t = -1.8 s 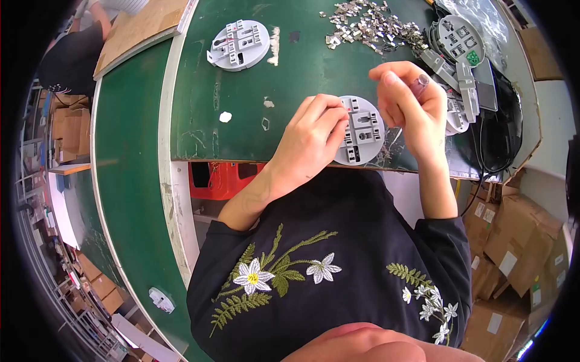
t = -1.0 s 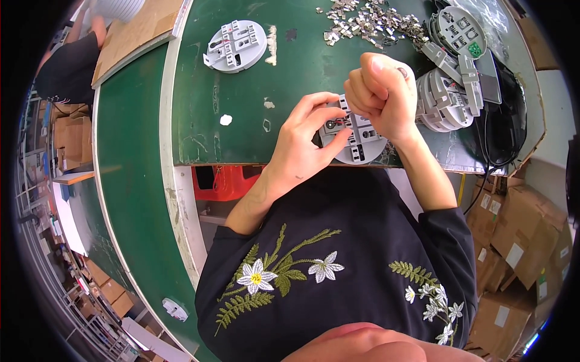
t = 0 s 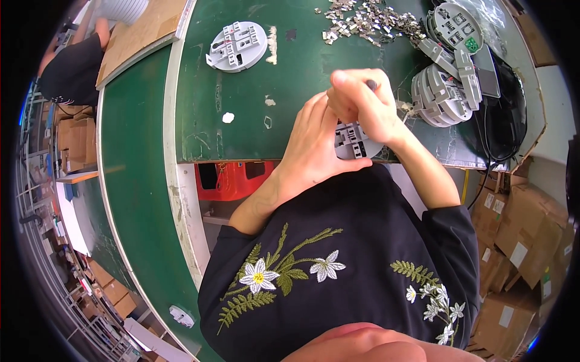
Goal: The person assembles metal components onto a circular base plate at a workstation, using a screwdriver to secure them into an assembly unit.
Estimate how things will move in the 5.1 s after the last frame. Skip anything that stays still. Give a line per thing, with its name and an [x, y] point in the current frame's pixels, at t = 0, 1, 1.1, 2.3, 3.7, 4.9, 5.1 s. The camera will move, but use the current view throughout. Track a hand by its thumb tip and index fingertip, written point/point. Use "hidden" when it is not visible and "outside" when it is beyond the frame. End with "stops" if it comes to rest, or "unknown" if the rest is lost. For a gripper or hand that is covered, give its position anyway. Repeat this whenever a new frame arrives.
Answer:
small screwdriver with translucent purple handle: [371, 85] [505, 120] [505, 117] hidden [392, 104] [379, 115] [378, 114]
round grey plastic base plate: [352, 127] [138, 180] stops
round grey plastic base plate: [237, 47] [237, 47] [237, 47] [332, 111] [351, 113] stops
left hand: [360, 160]/[346, 96] [352, 70]/[342, 26] [367, 69]/[358, 25] [335, 142]/[321, 80] [338, 116]/[345, 107] unknown
right hand: [331, 80]/[357, 109] [480, 95]/[480, 93] [484, 95]/[483, 93] [333, 49]/[331, 41] [370, 114]/[366, 110] [359, 118]/[359, 114] [360, 118]/[360, 114]

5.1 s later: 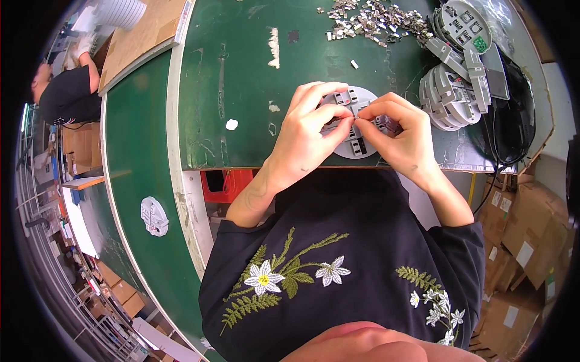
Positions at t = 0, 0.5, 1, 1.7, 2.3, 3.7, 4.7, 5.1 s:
small screwdriver with translucent purple handle: [383, 121] [361, 116] [359, 117] [364, 116] [393, 108] [397, 57] [379, 85] [374, 82]
small metal clip: [354, 64] [354, 64] [354, 64] [354, 64] [354, 64] [354, 64] [350, 104] [348, 105]
left hand: [345, 122]/[349, 118] [336, 124]/[338, 118] [336, 124]/[337, 119] [335, 123]/[339, 115] [343, 124]/[348, 118] [356, 137]/[349, 100] [345, 117]/[349, 107] [343, 117]/[348, 109]
right hand: [364, 125]/[364, 122] [366, 120]/[359, 114] [367, 121]/[359, 115] [359, 122]/[353, 117] [365, 112]/[362, 109] [365, 59]/[364, 68] [360, 101]/[356, 100] [357, 101]/[354, 102]

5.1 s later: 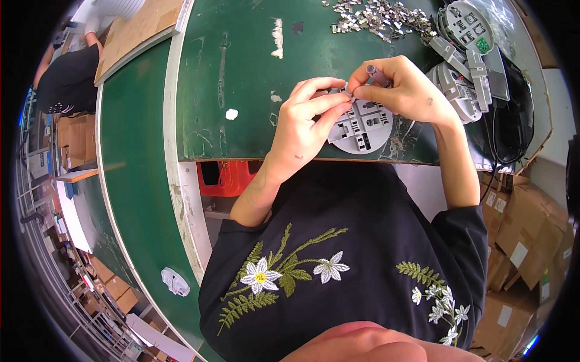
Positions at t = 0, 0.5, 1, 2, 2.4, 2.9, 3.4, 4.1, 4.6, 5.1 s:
small screwdriver with translucent purple handle: [378, 75] [369, 86] [360, 107] [382, 95] [400, 72] [406, 61] [388, 76] [386, 71] hidden hidden
round grey plastic base plate: [358, 119] [356, 118] [354, 120] [359, 122] [363, 120] [362, 121] [358, 122] [360, 122] [269, 93] [220, 92]
left hand: [346, 110]/[350, 101] [343, 112]/[347, 102] [338, 113]/[342, 103] [346, 120]/[351, 103] [345, 114]/[351, 110] [362, 145]/[347, 93] [363, 158]/[348, 91] [364, 158]/[348, 91] [203, 102]/[275, 65] [169, 112]/[208, 76]
right hand: [360, 94]/[357, 95] [360, 100]/[358, 100] [368, 111]/[360, 102] [372, 113]/[363, 103] [377, 78]/[383, 95] [369, 43]/[392, 87] [348, 63]/[370, 103] [353, 65]/[374, 100] [520, 144]/[486, 161] [513, 134]/[495, 156]

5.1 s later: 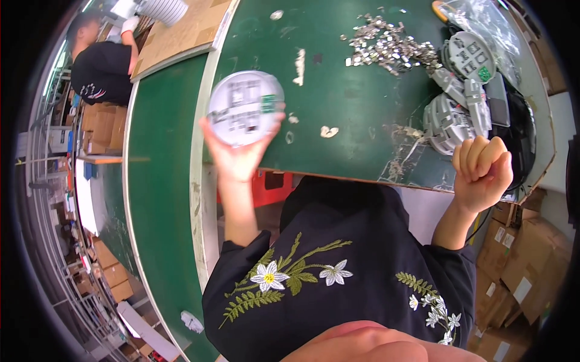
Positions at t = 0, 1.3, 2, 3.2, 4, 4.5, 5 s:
round grey plastic base plate: [246, 109] [165, 222] stops
short stack of grey base plates: [469, 58] [471, 44] [243, 47] stops
tall stack of grey base plates: [448, 124] [448, 124] [448, 124] [454, 122] [350, 93] [263, 93] hidden
round grey plastic base plate: [478, 107] [478, 107] [473, 102] [473, 114] [352, 73] [265, 66] [293, 52]
left hand: [200, 119]/[237, 94] [471, 46]/[461, 30] [237, 65]/[238, 39] [461, 90]/[454, 101] [325, 67]/[340, 73] [259, 63]/[243, 52] [319, 88]/[277, 31]
right hand: [500, 151]/[483, 175] [484, 74]/[489, 71] [463, 115]/[476, 88] [479, 153]/[490, 131] [379, 117]/[382, 90] [307, 110]/[308, 96] [392, 84]/[388, 73]

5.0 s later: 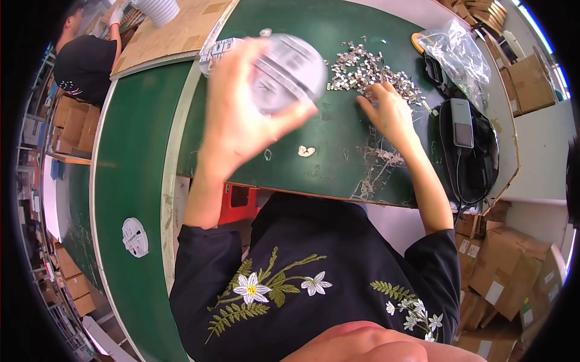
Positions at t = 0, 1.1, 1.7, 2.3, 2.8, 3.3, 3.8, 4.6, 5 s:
small screwdriver with translucent purple handle: hidden [382, 111] [392, 148] [387, 143] [371, 156] [361, 170] [357, 173] [400, 128] [392, 133]
round grey plastic base plate: [283, 74] [350, 168] [354, 167] [353, 167] [349, 167] [346, 167] [344, 167] [350, 169] [349, 172]
small metal clip: hidden [359, 106] [357, 151] [356, 150] [349, 151] hidden hidden hidden hidden
left hand: [301, 110]/[270, 51] [352, 183]/[354, 145] [349, 158]/[350, 153] [348, 157]/[350, 152] [342, 157]/[345, 151] [338, 158]/[343, 153] [335, 160]/[342, 154] [344, 169]/[347, 158] [344, 168]/[346, 161]
right hand: [365, 108]/[362, 97] [364, 115]/[360, 108] [368, 155]/[362, 151] [362, 153]/[358, 150] [359, 156]/[356, 152] [358, 164]/[351, 155] [355, 165]/[348, 160] [378, 110]/[383, 146] [363, 117]/[366, 146]

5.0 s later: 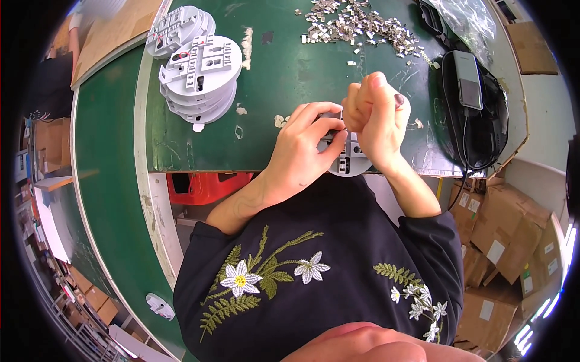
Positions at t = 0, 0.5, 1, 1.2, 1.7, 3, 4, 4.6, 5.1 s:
small screwdriver with translucent purple handle: [399, 100] [399, 113] [410, 110] [404, 110] [406, 110] [395, 105] [386, 113] [363, 139] [350, 149]
round grey plastic base plate: [345, 143] [348, 143] [266, 115] [264, 116] [109, 170] [121, 226] stops
round grey plastic base plate: [202, 64] [202, 64] [202, 64] [202, 64] [202, 64] [346, 137] stops
left hand: [339, 137]/[342, 129] [345, 161]/[349, 112] [200, 114]/[269, 90] [200, 113]/[269, 92] [128, 156]/[105, 177] [353, 158]/[340, 114] [345, 130]/[347, 123] [333, 132]/[338, 126] [331, 133]/[338, 126]
right hand: [360, 78]/[365, 115] [431, 85]/[418, 118] [465, 90]/[455, 118] [455, 86]/[448, 114] [452, 83]/[445, 110] [368, 118]/[366, 114] [359, 122]/[360, 123] [361, 137]/[350, 126] [360, 142]/[343, 126]

